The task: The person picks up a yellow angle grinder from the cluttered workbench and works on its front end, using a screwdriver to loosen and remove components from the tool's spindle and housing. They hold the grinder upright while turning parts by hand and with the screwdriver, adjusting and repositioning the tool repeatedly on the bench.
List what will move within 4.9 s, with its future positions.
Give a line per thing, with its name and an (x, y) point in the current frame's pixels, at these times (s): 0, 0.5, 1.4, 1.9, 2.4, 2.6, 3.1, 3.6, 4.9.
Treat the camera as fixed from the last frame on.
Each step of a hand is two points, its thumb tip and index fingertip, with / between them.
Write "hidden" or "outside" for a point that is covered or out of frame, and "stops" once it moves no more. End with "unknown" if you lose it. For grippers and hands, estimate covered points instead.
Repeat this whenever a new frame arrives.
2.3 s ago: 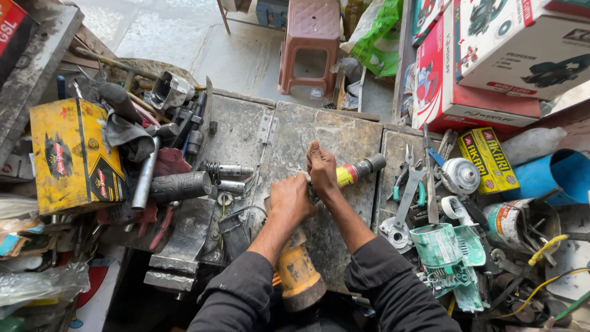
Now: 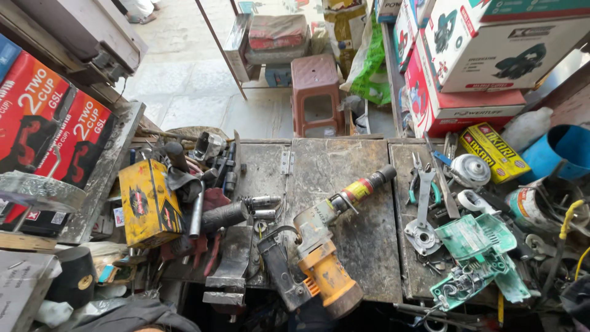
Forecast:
yellow and grey power tool (rotary hammer): (313, 231) (313, 231) (319, 232) (318, 235) (319, 236) stops
L-shaped hex key: (348, 203) (348, 203) (347, 200) (342, 191) (342, 195) (343, 195) (345, 186) (344, 188) hidden
right hand: (560, 125)/outside (575, 121)/outside (360, 200)/(345, 193) (354, 201)/(348, 194) (347, 195)/(346, 193) (345, 193)/(346, 193) (346, 191)/(348, 192) (345, 192)/(348, 193) (346, 179)/(347, 195)

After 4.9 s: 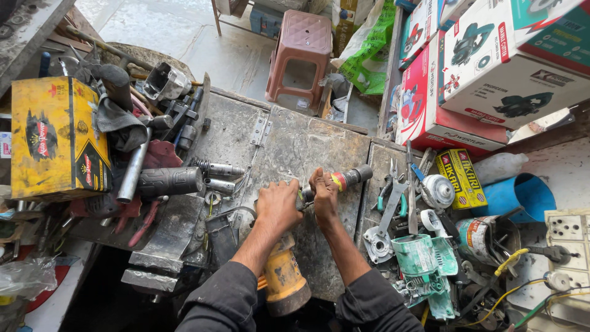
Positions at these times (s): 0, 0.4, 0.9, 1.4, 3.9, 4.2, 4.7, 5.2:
yellow and grey power tool (rotary hammer): (278, 224) (279, 225) (279, 222) (278, 220) (281, 214) (276, 212) (281, 211) (295, 233)
L-shaped hex key: hidden (312, 204) (316, 210) (331, 229) hidden (462, 300) (346, 230) (349, 222)
left hand: (297, 215)/(291, 191) (295, 212)/(292, 191) (295, 212)/(291, 191) (296, 212)/(289, 190) (287, 291)/(307, 233) (290, 292)/(308, 242) (297, 292)/(315, 254) (287, 237)/(272, 184)
right hand: (320, 169)/(315, 186) (334, 210)/(325, 224) (319, 212)/(321, 209) (329, 229)/(324, 223) unknown

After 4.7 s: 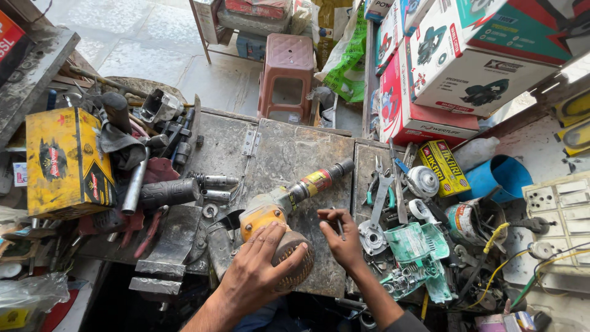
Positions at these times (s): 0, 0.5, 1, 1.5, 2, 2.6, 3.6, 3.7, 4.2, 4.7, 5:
yellow and grey power tool (rotary hammer): (271, 208) (285, 226) (269, 219) (264, 216) (266, 215) (261, 212) (262, 211) (264, 211) (268, 211) stops
L-shaped hex key: (338, 226) (341, 219) (321, 189) (299, 180) (308, 176) (301, 175) (295, 174) hidden hidden hidden hidden
left hand: (294, 284)/(305, 243) (278, 230)/(260, 184) (248, 173)/(222, 155) (243, 167)/(220, 156) (245, 162)/(224, 160) (296, 231)/(278, 204) (297, 226)/(277, 203) (297, 226)/(276, 203) (298, 229)/(278, 210) (298, 228)/(282, 208) (275, 174)/(266, 165)
right hand: (322, 223)/(328, 218) (329, 216)/(325, 207) (314, 194)/(313, 190) (298, 187)/(300, 185) (302, 184)/(306, 181) (298, 183)/(301, 180) (291, 182)/(298, 181) (289, 169)/(293, 180) (308, 164)/(302, 183) (302, 161)/(304, 181) (300, 161)/(301, 179)

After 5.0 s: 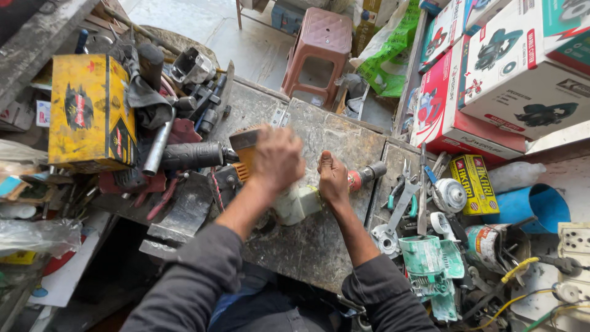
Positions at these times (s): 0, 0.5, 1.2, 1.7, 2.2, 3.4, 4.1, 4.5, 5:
L-shaped hex key: hidden hidden (329, 209) (333, 205) (338, 204) (331, 182) (335, 195) stops
left hand: (299, 162)/(291, 150) (270, 128)/(260, 131) (264, 128)/(253, 130) (270, 126)/(260, 132) (280, 134)/(270, 131) (298, 163)/(281, 155) stops
right hand: (326, 152)/(322, 170) (326, 164)/(323, 175) (333, 210)/(328, 207) (344, 215)/(334, 203) (350, 203)/(349, 189) (332, 187)/(323, 180) (341, 196)/(334, 192) (337, 196)/(331, 192) (341, 197)/(336, 195)

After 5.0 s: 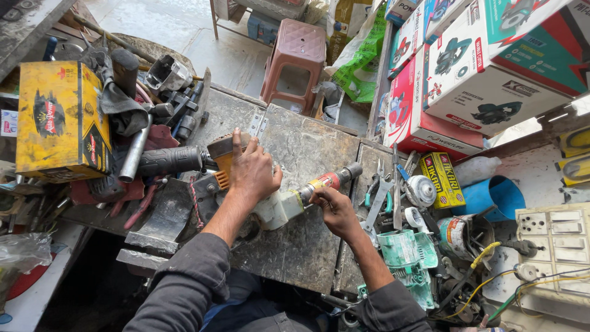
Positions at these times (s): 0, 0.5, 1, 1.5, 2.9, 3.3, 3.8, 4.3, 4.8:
L-shaped hex key: (313, 200) (312, 188) (316, 203) (320, 217) (327, 213) (316, 170) (303, 166) (295, 168) (312, 201)
left hand: (277, 166)/(261, 160) (278, 167)/(262, 161) (263, 145)/(256, 141) (257, 142)/(253, 143) (250, 136)/(245, 135) stops
right hand: (320, 199)/(315, 197) (313, 190)/(314, 196) (319, 213)/(323, 214) (317, 223)/(322, 226) (324, 218)/(321, 206) (313, 177)/(314, 175) (303, 175)/(304, 176) (298, 176)/(300, 176) (328, 216)/(312, 208)

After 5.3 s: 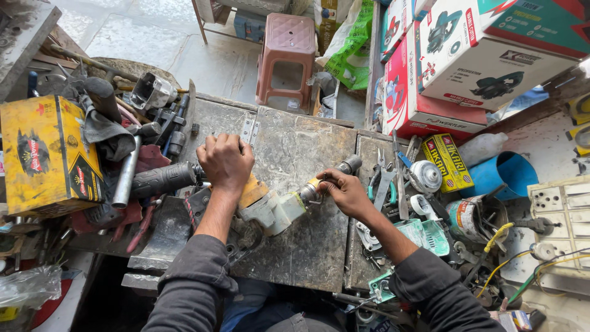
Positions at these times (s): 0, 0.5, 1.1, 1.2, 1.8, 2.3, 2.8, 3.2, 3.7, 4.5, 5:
yellow and grey power tool (rotary hammer): (265, 208) (264, 208) (266, 208) (266, 207) (266, 209) (268, 208) (267, 211) (267, 212) (271, 217) (300, 173) (287, 171)
L-shaped hex key: (320, 183) (305, 186) (300, 190) (302, 188) (318, 220) (326, 219) (325, 223) (318, 223) stops
left hand: (241, 142)/(237, 142) (241, 141)/(237, 141) (241, 142)/(238, 141) (241, 141)/(238, 141) (241, 141)/(237, 143) (241, 141)/(237, 143) (250, 149)/(232, 144) (247, 160)/(234, 147) (251, 163)/(236, 148) (268, 207)/(237, 189) (256, 219)/(228, 210)
right hand: (324, 183)/(318, 176) (309, 184)/(303, 183) (304, 185)/(300, 183) (308, 187)/(304, 185) (318, 224)/(318, 215) (326, 217)/(322, 213) (327, 210)/(325, 208) (324, 209)/(326, 209) (319, 177)/(324, 194) (348, 117)/(363, 106) (305, 116)/(328, 87)

